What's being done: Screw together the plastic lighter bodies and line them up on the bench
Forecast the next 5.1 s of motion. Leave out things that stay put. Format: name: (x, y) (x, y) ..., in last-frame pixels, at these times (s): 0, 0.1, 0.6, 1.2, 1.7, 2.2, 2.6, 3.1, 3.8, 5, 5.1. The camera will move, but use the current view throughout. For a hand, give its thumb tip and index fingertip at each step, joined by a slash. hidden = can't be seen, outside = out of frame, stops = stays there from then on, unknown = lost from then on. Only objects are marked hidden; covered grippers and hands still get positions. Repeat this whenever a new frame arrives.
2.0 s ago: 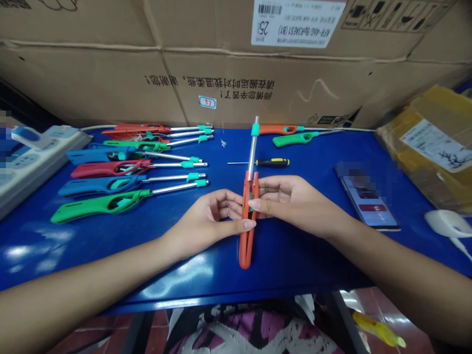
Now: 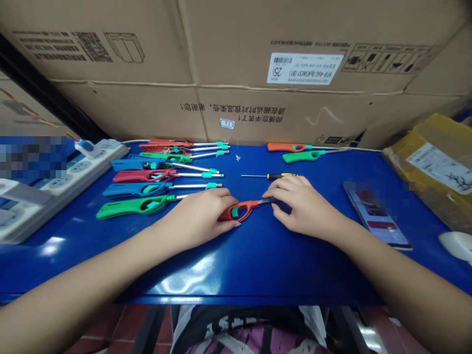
red-orange utility lighter: (237, 210) (229, 210) (209, 212) (184, 208) (138, 222) stops
black and yellow screwdriver: (274, 176) (274, 176) (274, 176) (276, 178) (282, 171) (273, 184) (321, 163) (305, 168) (273, 160) (280, 161) (283, 159)
green utility lighter: (312, 154) (312, 154) (312, 154) (312, 154) (312, 154) (296, 169) (292, 176) (286, 186) (278, 198) (285, 188) (285, 188)
left hand: (236, 221)/(234, 214) (226, 219)/(223, 214) (197, 216)/(206, 217) (160, 205)/(177, 210) (207, 215)/(221, 206) (250, 222)/(254, 219) (278, 215)/(272, 189) (276, 207)/(276, 194) (272, 211)/(274, 203) (274, 211)/(277, 197) (274, 211)/(277, 197)
right hand: (273, 203)/(263, 200) (271, 204)/(260, 203) (282, 183)/(278, 184) (288, 186)/(284, 179) (291, 180)/(289, 173) (272, 191)/(271, 187) (318, 152)/(313, 157) (308, 160)/(304, 162) (251, 155)/(274, 161) (273, 164)/(270, 163) (276, 158)/(261, 147)

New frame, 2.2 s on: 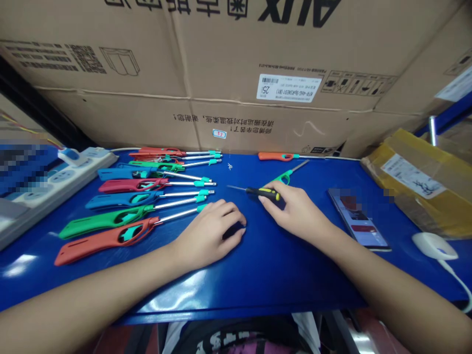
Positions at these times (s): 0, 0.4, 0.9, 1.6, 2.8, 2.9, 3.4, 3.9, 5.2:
black and yellow screwdriver: (263, 193) (302, 174) (292, 178) (263, 170) (272, 175) (274, 173) (275, 178) (272, 177) (270, 178)
green utility lighter: (284, 178) (279, 186) (276, 194) (268, 205) (275, 197) (275, 197) (272, 201) (271, 201) (276, 196)
left hand: (243, 230)/(246, 227) (270, 222)/(263, 197) (267, 215)/(267, 201) (264, 218)/(265, 210) (265, 218)/(268, 205) (265, 218)/(268, 205) (266, 219)/(267, 206) (266, 218)/(267, 206) (265, 218)/(263, 211)
right hand: (263, 199)/(262, 195) (302, 163)/(298, 167) (294, 170)/(291, 172) (242, 165)/(264, 170) (263, 174)/(260, 173) (265, 168)/(252, 158) (270, 179)/(263, 178) (272, 181)/(264, 175) (270, 172)/(260, 169)

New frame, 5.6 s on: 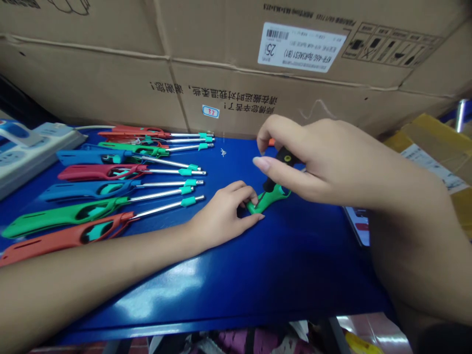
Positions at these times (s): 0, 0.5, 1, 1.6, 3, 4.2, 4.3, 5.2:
black and yellow screwdriver: (277, 169) (277, 171) (275, 171) (272, 170) (276, 171) (285, 174) (276, 169) (271, 170)
right hand: (270, 162)/(260, 151) (272, 165)/(261, 157) (269, 165)/(258, 155) (270, 164)/(262, 158) (274, 165)/(259, 154) (269, 161)/(266, 155) (269, 170)/(258, 154) (264, 174)/(264, 162)

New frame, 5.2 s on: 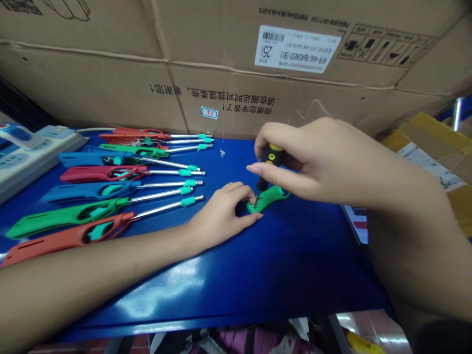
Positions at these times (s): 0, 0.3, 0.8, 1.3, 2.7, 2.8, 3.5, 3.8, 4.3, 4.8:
black and yellow screwdriver: (267, 169) (293, 130) (275, 164) (278, 161) (277, 161) (277, 162) (276, 157) (270, 161) (257, 177) (248, 180)
green utility lighter: (278, 192) (281, 190) (276, 195) (275, 193) (275, 193) (275, 193) (275, 193) (281, 191) (237, 219) (232, 217)
left hand: (260, 215)/(254, 207) (258, 215)/(253, 207) (253, 207)/(250, 209) (255, 202)/(241, 203) (220, 164)/(219, 160) (219, 164)/(219, 160) (230, 148)/(225, 151) (271, 200)/(262, 190) (219, 245)/(223, 224) (213, 230)/(220, 225)
right hand: (260, 173)/(261, 162) (310, 91)/(308, 120) (300, 146)/(296, 167) (302, 145)/(298, 167) (297, 154)/(299, 168) (295, 155)/(298, 168) (292, 157)/(291, 164) (282, 161)/(278, 160) (264, 183)/(260, 180) (257, 195)/(254, 188)

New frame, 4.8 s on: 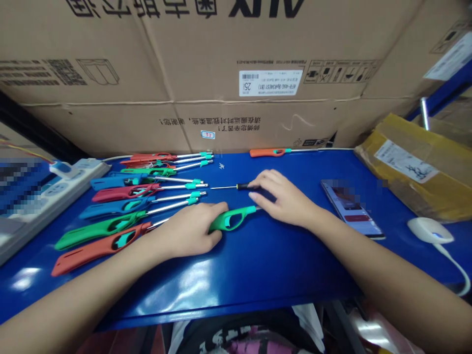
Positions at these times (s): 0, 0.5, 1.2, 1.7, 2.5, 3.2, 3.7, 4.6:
green utility lighter: (232, 219) (230, 231) (228, 244) (228, 242) (207, 232) (235, 225) (245, 219) (240, 215)
left hand: (216, 232)/(222, 227) (239, 237)/(227, 242) (241, 251)/(228, 255) (244, 242)/(232, 251) (217, 239)/(207, 244) (243, 243)/(241, 231) (247, 234)/(245, 222) (246, 222)/(250, 233)
right hand: (251, 199)/(249, 193) (245, 228)/(249, 230) (249, 240)/(254, 241) (244, 236)/(255, 237) (267, 211)/(272, 215) (257, 187)/(250, 200) (266, 189)/(262, 198) (239, 217)/(243, 217)

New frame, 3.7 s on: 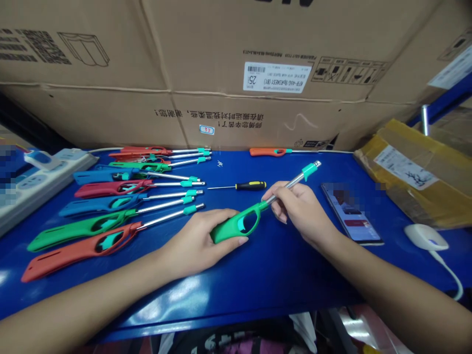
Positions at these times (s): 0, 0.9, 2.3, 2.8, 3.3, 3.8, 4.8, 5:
green utility lighter: (246, 222) (240, 218) (241, 223) (241, 220) (238, 214) (239, 222) (270, 163) (271, 161)
left hand: (248, 239)/(245, 225) (247, 226)/(250, 237) (250, 236)/(247, 244) (254, 237)/(251, 237) (223, 233)/(234, 213) (233, 235)/(234, 220) (267, 172)/(263, 167) (264, 169)/(262, 160)
right hand: (269, 190)/(265, 200) (240, 220)/(244, 220) (242, 227)/(241, 218) (238, 226)/(240, 215) (251, 221)/(242, 215) (249, 227)/(237, 219) (274, 164)/(276, 154) (281, 155)/(281, 147)

